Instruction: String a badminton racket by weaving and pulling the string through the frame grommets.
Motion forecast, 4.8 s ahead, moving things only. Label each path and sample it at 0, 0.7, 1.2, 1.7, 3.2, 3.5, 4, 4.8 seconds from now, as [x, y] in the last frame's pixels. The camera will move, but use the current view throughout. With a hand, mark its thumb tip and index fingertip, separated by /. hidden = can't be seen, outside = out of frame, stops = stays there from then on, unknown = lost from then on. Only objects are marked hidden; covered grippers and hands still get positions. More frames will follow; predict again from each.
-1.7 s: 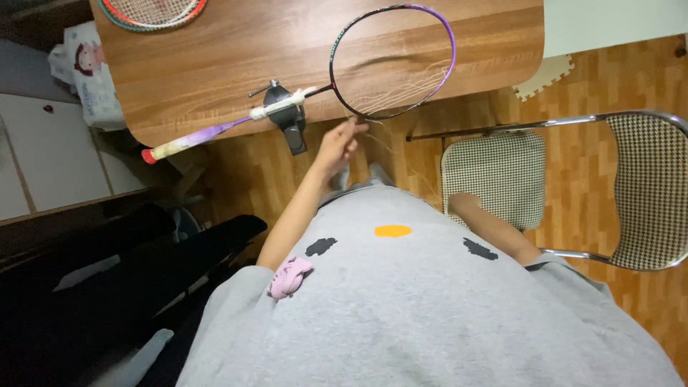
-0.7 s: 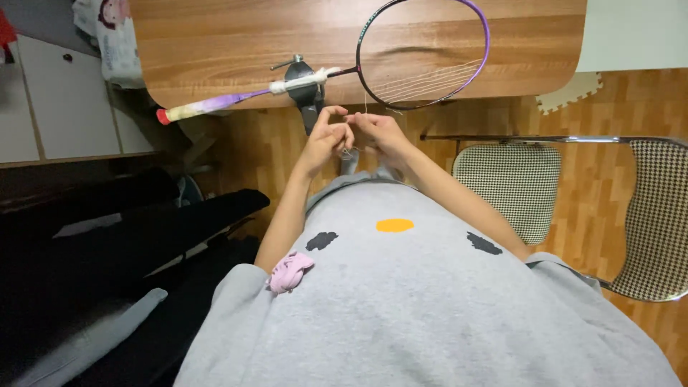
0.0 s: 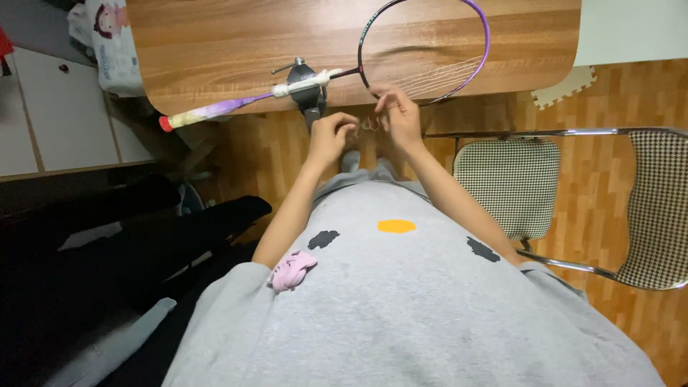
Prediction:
thin white racket string: [368, 120] [380, 105] [381, 103] [380, 102] [386, 105] [389, 105] [388, 105] [394, 104]
left hand: [350, 125]/[356, 120] [365, 88]/[371, 87] [368, 86]/[374, 85] [367, 88]/[370, 84] [377, 89]/[378, 89] [374, 91]/[377, 91] [372, 89]/[375, 92] [386, 85]/[388, 65]
right hand: [391, 92]/[375, 96] [394, 94]/[385, 110] [398, 94]/[388, 110] [396, 94]/[387, 111] [403, 97]/[392, 115] [406, 97]/[394, 115] stops

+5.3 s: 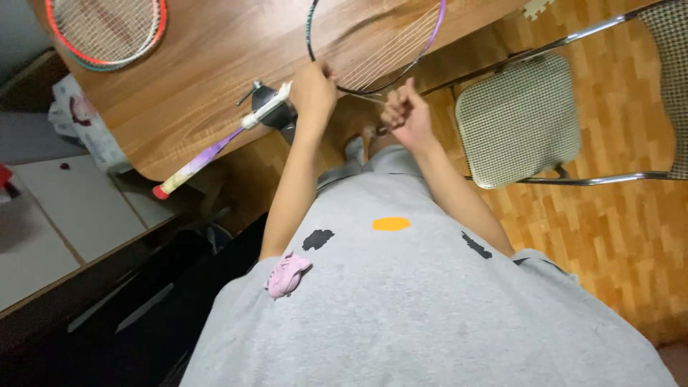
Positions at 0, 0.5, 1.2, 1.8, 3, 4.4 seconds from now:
thin white racket string: [363, 97] [379, 75] [408, 55] [409, 56] [407, 57] [367, 90]
left hand: [332, 73]/[328, 75] [374, 23]/[376, 26] [429, 20]/[431, 15] [425, 19]/[426, 15] [426, 24]/[427, 16] [423, 26]/[427, 20]
right hand: [412, 79]/[405, 100] [366, 120]/[373, 126] [372, 117]/[383, 118] [371, 116]/[382, 118] [356, 120]/[370, 127] [375, 106]/[373, 82]

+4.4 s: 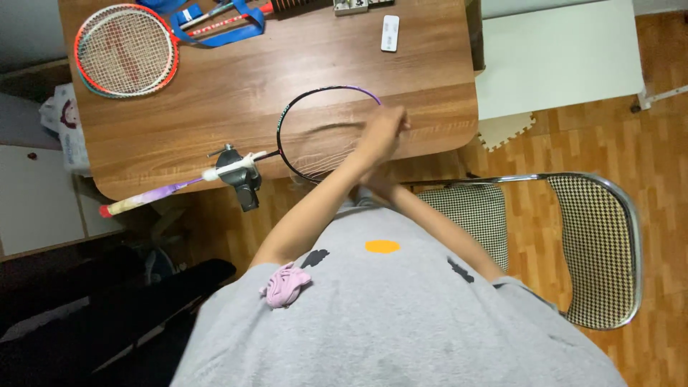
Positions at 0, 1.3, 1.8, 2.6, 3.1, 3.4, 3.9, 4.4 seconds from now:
thin white racket string: [342, 159] [372, 157] [391, 158] [420, 173] [417, 138] [411, 161] [427, 163] [426, 153]
left hand: [396, 124]/[399, 120] [375, 240]/[376, 237] [395, 173]/[397, 161] [424, 241]/[426, 237] [434, 176]/[439, 179] [418, 233]/[415, 231] [407, 153]/[414, 156] [398, 219]/[399, 216]
right hand: [347, 174]/[350, 154] [399, 171]/[384, 173] [437, 228]/[440, 236] [419, 138]/[415, 141] [474, 240]/[474, 244] [428, 175]/[413, 179] [497, 225]/[503, 223] [451, 168]/[440, 173]

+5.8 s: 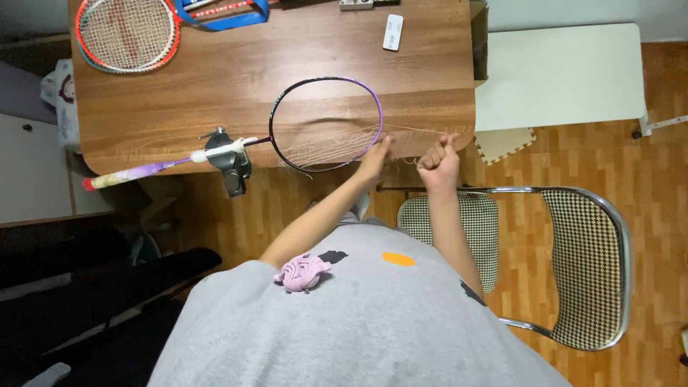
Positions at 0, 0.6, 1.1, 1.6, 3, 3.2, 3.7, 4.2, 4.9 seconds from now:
thin white racket string: [415, 130] [414, 163] [451, 144] [392, 165] [393, 166] [402, 143] [398, 157] [424, 143] [391, 140]
left hand: [389, 141]/[400, 147] [392, 135]/[395, 134] [414, 201]/[418, 183] [409, 240]/[414, 242] [428, 207]/[435, 206] [427, 219]/[430, 224] [420, 204]/[431, 203] [382, 140]/[384, 134] [386, 138]/[391, 145]
right hand: [457, 134]/[446, 141] [521, 219]/[519, 232] [542, 171]/[537, 173] [417, 183]/[408, 180] [484, 182]/[477, 191] [431, 181]/[425, 169] [501, 180]/[497, 180] [592, 196]/[576, 196] [392, 151]/[401, 139]

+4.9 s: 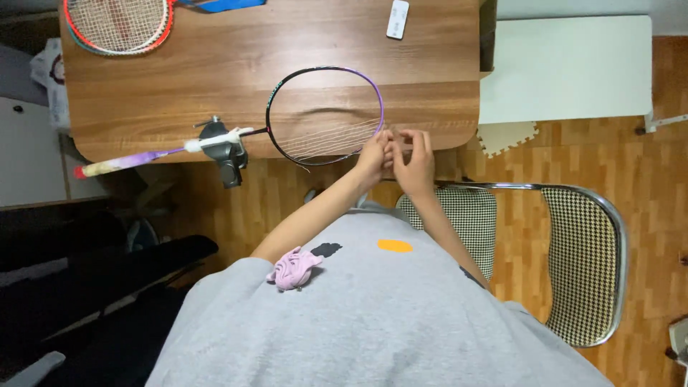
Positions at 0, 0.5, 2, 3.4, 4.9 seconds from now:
thin white racket string: [392, 133] [396, 143] [383, 118] [397, 117] [357, 116]
left hand: [387, 130]/[391, 138] [379, 130]/[387, 132] [387, 130]/[389, 137] [398, 131]/[399, 140] [365, 155]/[371, 145]
right hand: [394, 145]/[403, 132] [409, 150]/[406, 150] [387, 100]/[390, 104] [401, 100]/[401, 103] [356, 93]/[356, 93]

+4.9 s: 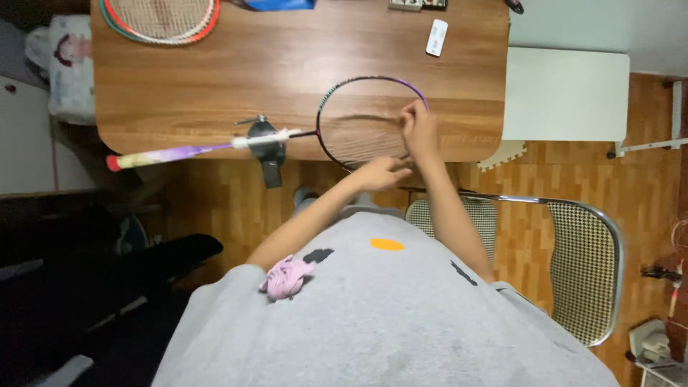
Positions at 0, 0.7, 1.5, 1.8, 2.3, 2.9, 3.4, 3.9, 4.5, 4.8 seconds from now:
thin white racket string: [402, 134] [344, 146] [334, 142] [356, 138] [358, 140] [359, 142] [366, 142] [353, 141] [254, 167] [247, 193]
left hand: [405, 172]/[409, 163] [285, 161]/[289, 149] [298, 161]/[300, 164] [303, 164]/[310, 165] [301, 164]/[310, 162] [308, 151]/[314, 145] [314, 145]/[318, 141] [292, 143]/[300, 143] [196, 148]/[191, 158] [145, 155]/[157, 157]
right hand: [405, 113]/[404, 113] [298, 152]/[298, 143] [303, 160]/[302, 156] [316, 137]/[319, 137] [315, 134]/[320, 136] [316, 136]/[323, 140] [316, 136]/[322, 138] [303, 151]/[303, 141] [318, 151]/[307, 146] [293, 164]/[288, 168]

